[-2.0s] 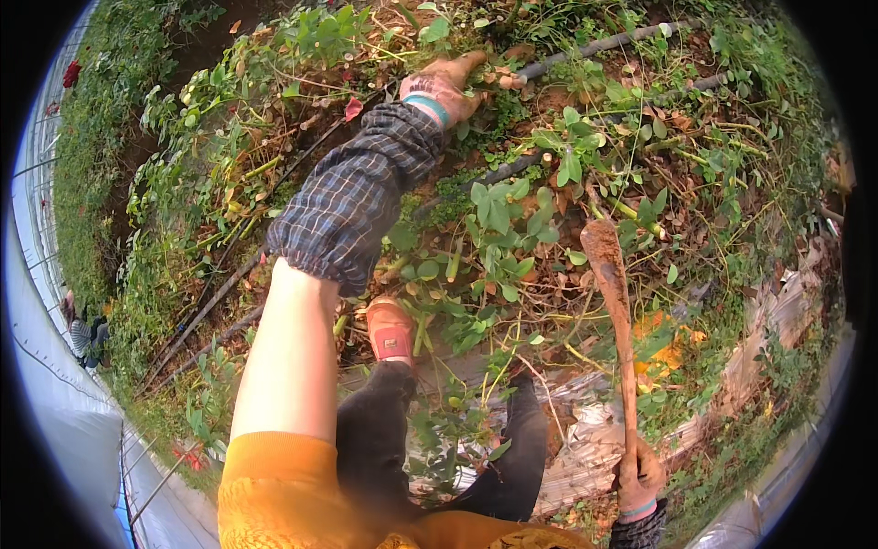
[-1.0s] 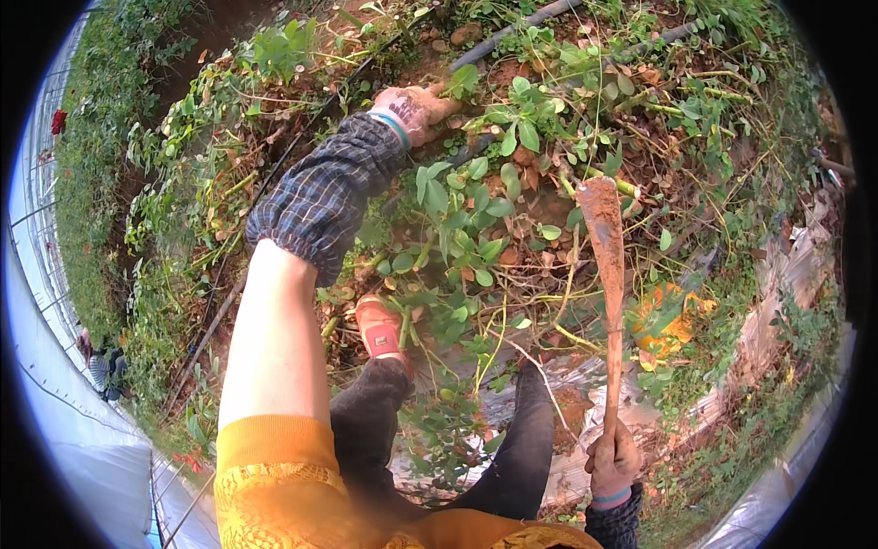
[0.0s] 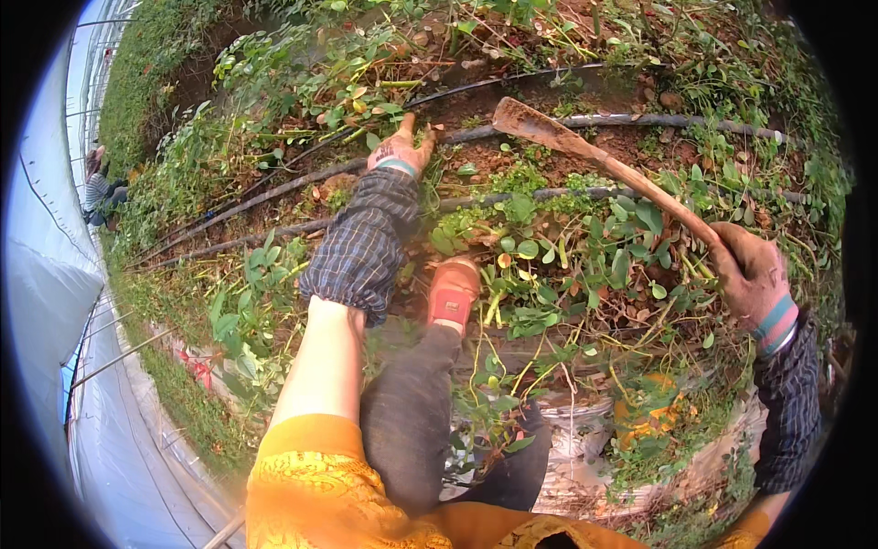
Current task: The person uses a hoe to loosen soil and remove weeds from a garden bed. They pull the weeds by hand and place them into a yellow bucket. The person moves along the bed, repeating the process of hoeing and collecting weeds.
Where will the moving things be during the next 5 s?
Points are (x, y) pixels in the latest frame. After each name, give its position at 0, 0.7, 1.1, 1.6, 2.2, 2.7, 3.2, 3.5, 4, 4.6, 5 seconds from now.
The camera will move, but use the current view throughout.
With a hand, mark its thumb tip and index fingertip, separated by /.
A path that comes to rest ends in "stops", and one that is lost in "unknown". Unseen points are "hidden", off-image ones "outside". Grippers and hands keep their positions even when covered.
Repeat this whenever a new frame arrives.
small wooden-handled hoe: (615, 167) (459, 157) (492, 120) (526, 123) (549, 118) (631, 93) (598, 96) (527, 146) (366, 158) (399, 154) (434, 133)
bunch of pulled weeds: (409, 135) (323, 171) (357, 137) (417, 135) (354, 199) (361, 202) (313, 210) (331, 161) (330, 177) (313, 206) (299, 222)
left hand: (431, 133)/(406, 117) (349, 158)/(340, 160) (371, 138)/(350, 136) (441, 151)/(445, 123) (360, 188)/(385, 187) (383, 188)/(374, 186) (323, 202)/(307, 196) (351, 157)/(329, 154) (340, 170)/(333, 168) (326, 201)/(312, 201) (302, 215)/(296, 214)
right hand: (717, 243)/(710, 231) (558, 165)/(555, 156) (554, 136)/(561, 132) (589, 144)/(592, 138) (683, 138)/(667, 96) (720, 155)/(720, 142) (689, 171)/(683, 140) (626, 171)/(629, 163) (423, 152)/(429, 145) (475, 134)/(452, 120) (505, 141)/(493, 126)

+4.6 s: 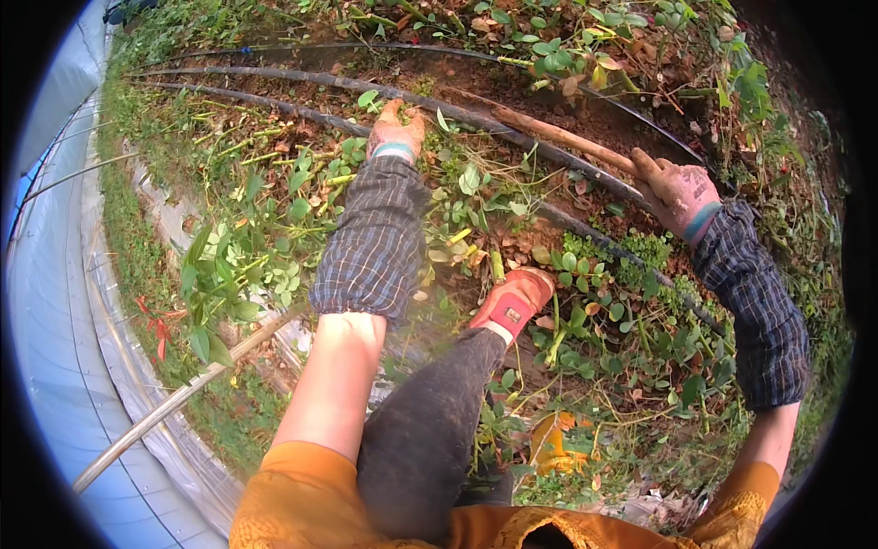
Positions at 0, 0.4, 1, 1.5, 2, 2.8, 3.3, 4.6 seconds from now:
small wooden-handled hoe: (556, 133) (612, 147) (489, 118) (478, 81) (669, 197) (656, 214) (716, 245) (732, 367)
bunch of pulled weeds: (398, 111) (376, 124) (428, 226) (378, 176) (484, 90) (527, 99) (451, 100) (431, 124)
left hand: (421, 116)/(398, 104) (386, 117)/(377, 112) (444, 206)/(436, 187) (401, 170)/(393, 162) (504, 100)/(484, 76) (530, 87)/(529, 89) (461, 111)/(458, 103) (432, 154)/(431, 141)
right hand: (647, 182)/(635, 150) (674, 218)/(670, 193) (552, 153)/(556, 145) (528, 117)/(533, 107) (719, 290)/(719, 269) (716, 292)/(720, 264) (733, 324)/(736, 307) (668, 479)/(676, 462)

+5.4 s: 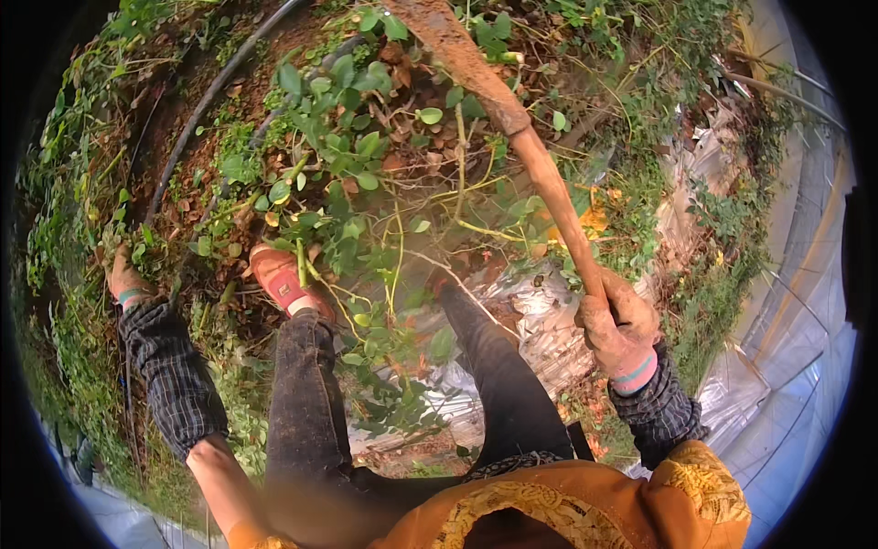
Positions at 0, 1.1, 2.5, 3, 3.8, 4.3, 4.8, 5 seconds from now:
small wooden-handled hoe: (528, 144) (566, 308) (504, 220) (508, 223) (487, 219) (486, 217) (484, 215) (486, 210)
bunch of pulled weeds: (118, 247) (479, 163) (185, 177) (230, 165) (209, 211) (163, 202) (189, 139) (231, 136)
left hand: (122, 241)/(131, 239) (509, 186)/(493, 154) (190, 195)/(191, 177) (241, 162)/(248, 157) (208, 236)/(215, 213) (185, 200)/(166, 175) (216, 164)/(205, 121) (230, 164)/(254, 122)
right hand: (587, 302)/(586, 271) (577, 398)/(567, 386) (533, 337)/(527, 316) (538, 335)/(531, 322) (524, 324)/(518, 311) (522, 323)/(518, 308) (521, 321)/(516, 305) (521, 315)/(515, 299)

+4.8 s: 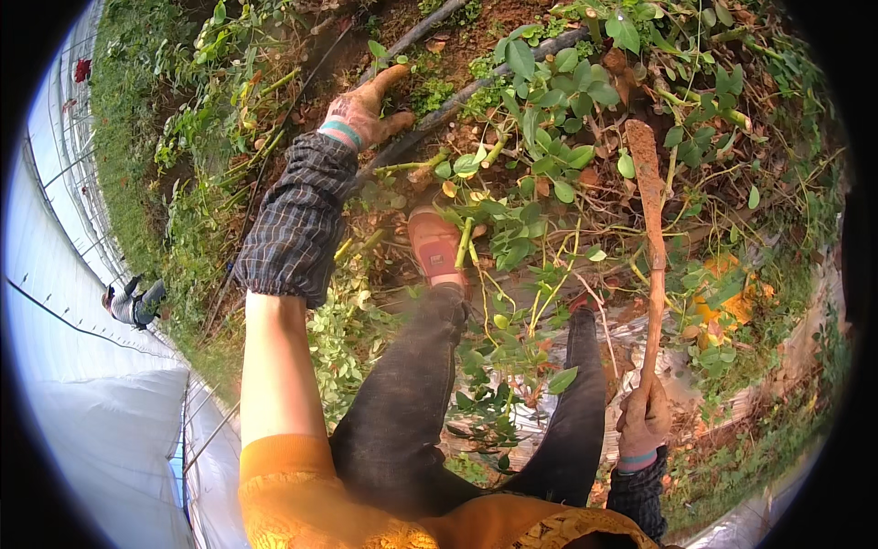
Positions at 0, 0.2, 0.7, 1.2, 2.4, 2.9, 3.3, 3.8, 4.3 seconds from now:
small wooden-handled hoe: (657, 268) (661, 263) (655, 263) (661, 257) (641, 258) (635, 254) (632, 257) (624, 265) (627, 265)
bunch of pulled weeds: (380, 80) (429, 90) (290, 120) (490, 92) outside (358, 45) outside (343, 73) (390, 34)
left hand: (406, 112)/(402, 67) (422, 118)/(457, 84) (302, 153)/(306, 129) (479, 118)/(499, 93) (423, 23)/outside (350, 63)/(355, 43) outside (358, 75)/(337, 70) (403, 45)/(395, 36)
right hand: (641, 390)/(644, 370) (644, 384)/(646, 365) (639, 384)/(640, 366) (643, 379)/(644, 362) (630, 374)/(635, 356) (623, 376)/(622, 369) (618, 375)/(623, 360) (610, 381)/(616, 364) (614, 381)/(617, 365)

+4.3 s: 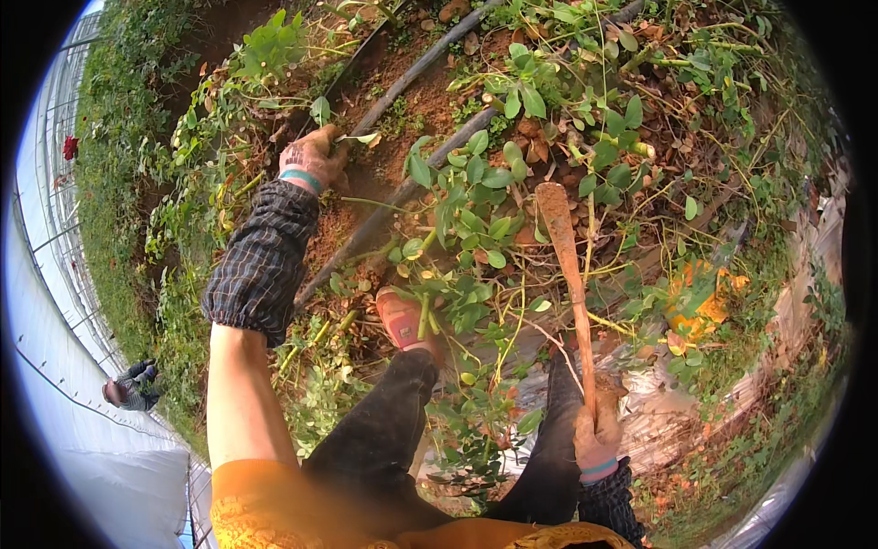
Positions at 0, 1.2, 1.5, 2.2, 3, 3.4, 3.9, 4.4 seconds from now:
small wooden-handled hoe: (579, 305) (573, 264) (540, 235) (492, 394) (378, 321) (313, 337) (274, 286) (290, 287)
bunch of pulled weeds: (336, 136) (402, 107) (355, 161) (213, 371) (387, 314) (252, 347) (192, 383) (192, 372)
left hand: (348, 145)/(341, 136) (413, 125)/(399, 111) (362, 171)/(355, 158) (208, 373)/(218, 354) (367, 323)/(399, 328) (255, 361)/(245, 327) (196, 397)/(183, 373) (190, 386)/(185, 365)
right hand: (586, 411)/(588, 396) (626, 373)/(633, 344) (576, 320)/(583, 293) (571, 472)/(572, 439) (424, 361)/(432, 347) (352, 341)/(360, 328) (275, 263)/(278, 254) (295, 282)/(301, 272)

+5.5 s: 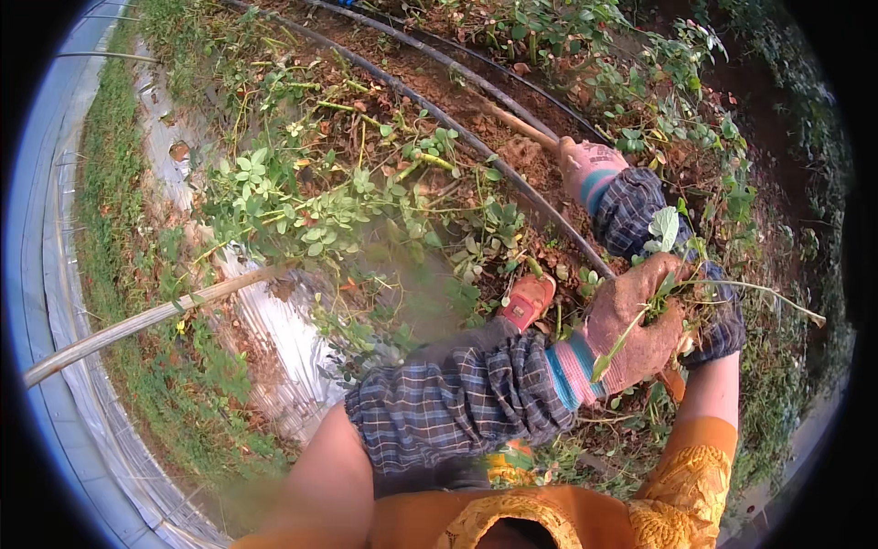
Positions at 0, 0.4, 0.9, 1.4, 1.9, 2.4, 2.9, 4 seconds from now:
small wooden-handled hoe: (521, 126) (714, 309) (703, 310) (698, 311) (697, 314) (691, 317) (688, 323) (506, 486)
bunch of pulled weeds: (672, 299) (682, 266) (436, 101) (442, 109) (503, 109) (553, 178) (580, 176) (677, 461)
left hand: (676, 298)/(693, 278) (693, 276)/(684, 260) (460, 121)/(416, 102) (439, 133)/(425, 106) (499, 121)/(501, 109) (555, 207)/(540, 180) (585, 189)/(572, 182) (713, 522)/(752, 397)
right hand: (569, 168)/(575, 156) (738, 341)/(740, 345) (744, 367)/(747, 351) (738, 378)/(743, 350) (726, 368)/(730, 354) (716, 378)/(720, 363) (699, 373)/(701, 369) (472, 496)/(473, 487)

